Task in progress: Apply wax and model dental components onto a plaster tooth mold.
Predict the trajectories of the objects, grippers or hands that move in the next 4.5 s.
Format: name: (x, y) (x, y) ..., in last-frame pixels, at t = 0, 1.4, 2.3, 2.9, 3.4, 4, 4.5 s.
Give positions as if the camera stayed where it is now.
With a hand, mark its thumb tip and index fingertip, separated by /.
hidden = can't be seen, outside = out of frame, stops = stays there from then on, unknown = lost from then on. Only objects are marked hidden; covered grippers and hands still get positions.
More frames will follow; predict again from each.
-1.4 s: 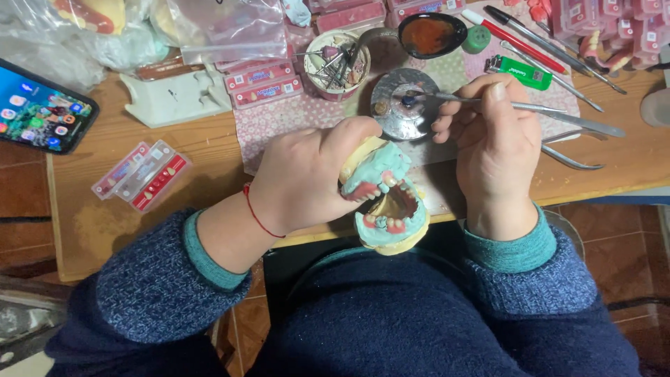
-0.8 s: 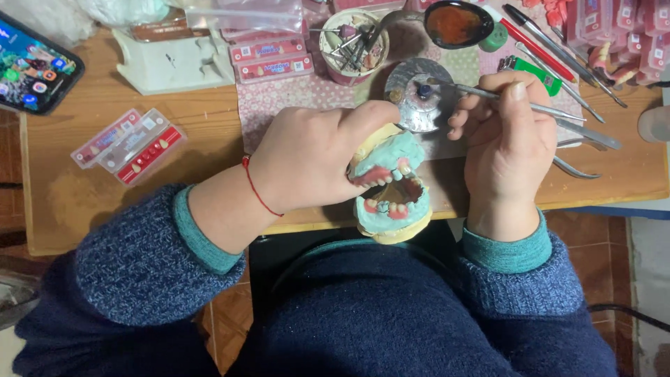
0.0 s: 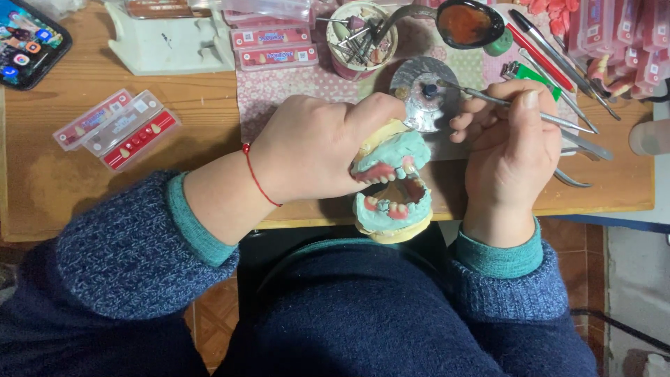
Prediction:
metal wax spatula with knurled handle: (518, 107) (510, 191) (509, 206) (507, 207) (497, 230) (493, 237) (545, 217)
right hand: (538, 98)/(500, 100) (513, 187)/(504, 172) (488, 200)/(523, 175) (507, 211)/(507, 173) (476, 229)/(477, 197) (474, 236)/(471, 208) (579, 243)/(537, 190)

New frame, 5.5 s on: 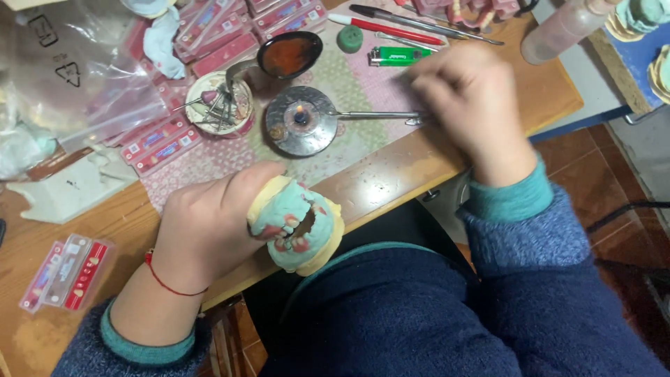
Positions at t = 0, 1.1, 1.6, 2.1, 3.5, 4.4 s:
thin metal wax carver: (406, 39) hidden (397, 228) (403, 236) (408, 238) (363, 232)
left hand: (289, 208)/(278, 169) (284, 202)/(265, 165) (274, 188)/(277, 161) (269, 190)/(276, 161) stops

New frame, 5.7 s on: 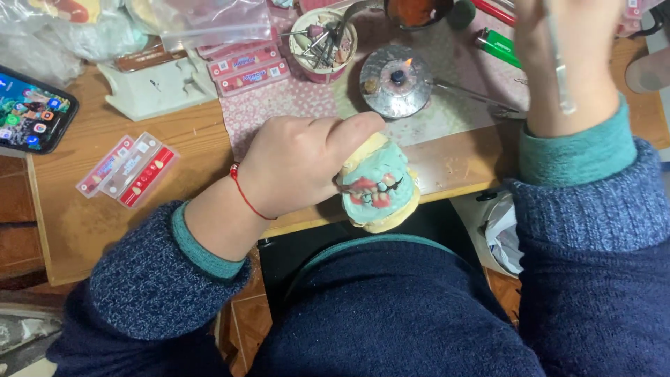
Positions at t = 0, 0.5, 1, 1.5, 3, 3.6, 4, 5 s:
metal wax spatula with knurled handle: (476, 95) (476, 95) (481, 104) (490, 91) (501, 107) (476, 166) (481, 180) (468, 204)
thin metal wax carver: (555, 47) (532, 42) (534, 49) stops
left hand: (374, 166)/(377, 125) (369, 172)/(371, 115) (366, 168)/(371, 117) (369, 170)/(360, 120) stops
right hand: outside/(614, 10) (549, 67)/(562, 63) (486, 117)/(497, 113) (479, 98)/(475, 90) (522, 81)/(484, 101) (480, 165)/(475, 148) (479, 181)/(479, 157) (457, 223)/(466, 193)

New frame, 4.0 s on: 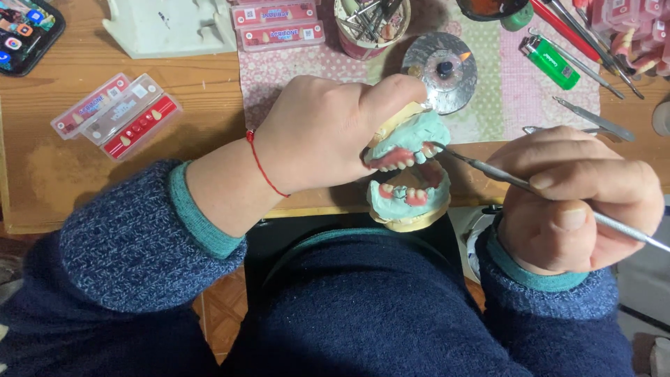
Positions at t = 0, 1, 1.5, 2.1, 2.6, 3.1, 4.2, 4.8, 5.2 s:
plaster dental mold on hinged articulator: (408, 169) (407, 167) (407, 167) (406, 168) (407, 167) (410, 169) (414, 173) (413, 168) (413, 183)
metal wax spatula with knurled handle: (552, 196) (527, 219) (528, 212) (533, 221) (610, 136) (554, 221) (638, 54) outside (524, 181)
left hand: (419, 156)/(420, 92) (419, 156)/(417, 92) (419, 154)/(419, 90) (419, 155)/(417, 93) (416, 155)/(422, 92) (417, 157)/(424, 89) (411, 158)/(431, 96) (401, 147)/(428, 89) (405, 144)/(437, 88)
right hand: (571, 199)/(561, 170) (530, 241)/(534, 206) (539, 232)/(538, 196) (546, 233)/(540, 198) (611, 217)/(588, 168) (548, 229)/(534, 201) (642, 63)/(615, 53) (645, 113)/(606, 85) (449, 260)/(493, 189)

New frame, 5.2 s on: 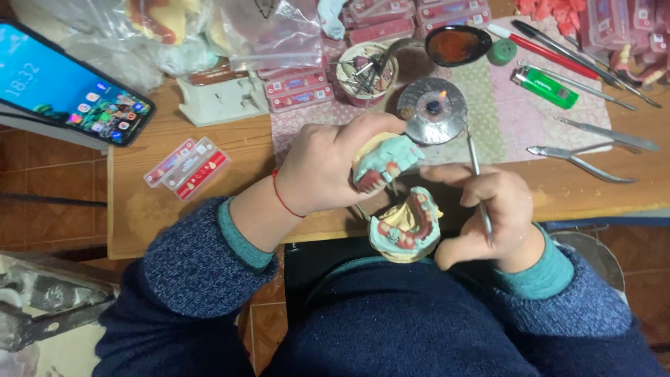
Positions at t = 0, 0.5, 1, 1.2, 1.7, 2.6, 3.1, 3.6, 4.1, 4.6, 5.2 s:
plaster dental mold on hinged articulator: (396, 197) (393, 199) (396, 197) (398, 196) (401, 221) (320, 139) (293, 115) (303, 121) (323, 139) (324, 144) (323, 144)
metal wax spatula with knurled handle: (477, 183) (469, 193) (479, 192) (484, 185) (508, 189) (498, 112) (502, 97) (533, 60) (466, 145) (452, 168) (483, 164)
left hand: (389, 168)/(397, 122) (393, 175)/(393, 122) (397, 193)/(388, 118) (399, 175)/(394, 116) (341, 223)/(368, 117) (329, 160)/(354, 153) (314, 120)/(309, 95) (318, 123)/(310, 98) (320, 125)/(314, 103) (317, 126)/(325, 125) (318, 124)/(324, 120)
right hand: (442, 265)/(472, 199) (417, 278)/(458, 216) (411, 266)/(459, 215) (421, 265)/(467, 214) (474, 292)/(508, 225) (515, 102)/(480, 94) (535, 81)/(505, 94) (557, 58)/(527, 71) (513, 126)/(477, 150) (466, 163)/(451, 171) (495, 160)/(474, 160)

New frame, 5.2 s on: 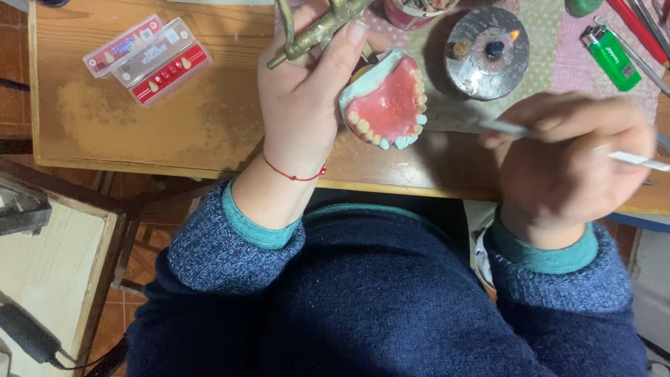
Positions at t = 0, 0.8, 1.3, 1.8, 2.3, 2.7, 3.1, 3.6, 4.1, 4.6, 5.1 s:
plaster dental mold on hinged articulator: (354, 66) (355, 62) (351, 67) (350, 68) (351, 67) (352, 67) (351, 67) (351, 67) (350, 66) (346, 55) (343, 55)
metal wax spatula with knurled handle: (571, 146) (637, 50) (531, 149) (538, 154) (518, 168) (516, 183) (509, 167) (516, 163) (608, 67) (599, 58) (607, 61)
left hand: (355, 31)/(363, 26) (354, 36)/(356, 5) (355, 32)/(365, 18) (351, 36)/(363, 26) (354, 36)/(363, 27) (354, 35)/(367, 25) (352, 33)/(365, 25) (352, 33)/(363, 23) (352, 36)/(362, 16) (356, 39)/outside (358, 41)/outside
right hand: (599, 145)/(554, 136) (666, 80)/(592, 83) (559, 154)/(512, 150) (566, 155)/(528, 147) (538, 180)/(501, 167) (531, 199)/(495, 172) (526, 190)/(493, 158) (530, 179)/(501, 151) (654, 68)/(598, 79) (625, 63)/(576, 66) (638, 62)/(582, 70)

